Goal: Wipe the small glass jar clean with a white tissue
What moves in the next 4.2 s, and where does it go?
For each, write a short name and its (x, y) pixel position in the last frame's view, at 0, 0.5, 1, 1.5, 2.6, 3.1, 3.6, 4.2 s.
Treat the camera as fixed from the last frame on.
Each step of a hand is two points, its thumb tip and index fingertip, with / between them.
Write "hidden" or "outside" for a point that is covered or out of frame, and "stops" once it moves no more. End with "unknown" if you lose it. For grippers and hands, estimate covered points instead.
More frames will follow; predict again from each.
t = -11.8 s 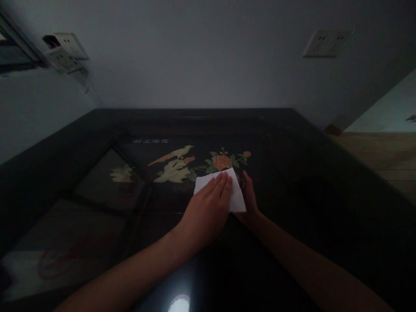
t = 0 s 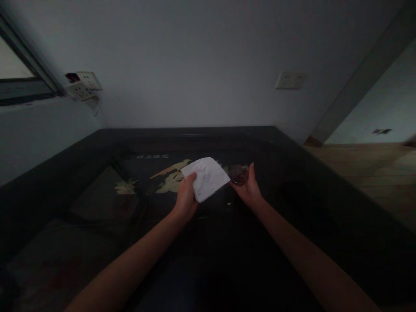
white tissue: (206, 179) (225, 205) (226, 208) (226, 209) (230, 213) (249, 214) (251, 211) (250, 209)
small glass jar: (238, 175) (253, 169) (243, 174) (237, 179) stops
left hand: (197, 174)/(200, 170) (218, 196)/(220, 189) (217, 203)/(220, 182) (216, 201)/(225, 198) (219, 206)/(228, 200) (235, 206)/(244, 200) (245, 222)/(244, 203) (244, 220)/(244, 201)
right hand: (252, 164)/(238, 166) (248, 167)/(259, 158) (234, 178)/(241, 165) (231, 184)/(235, 168) (247, 164)/(247, 159) (252, 196)/(251, 187) (254, 194)/(249, 191) (258, 191)/(252, 192)

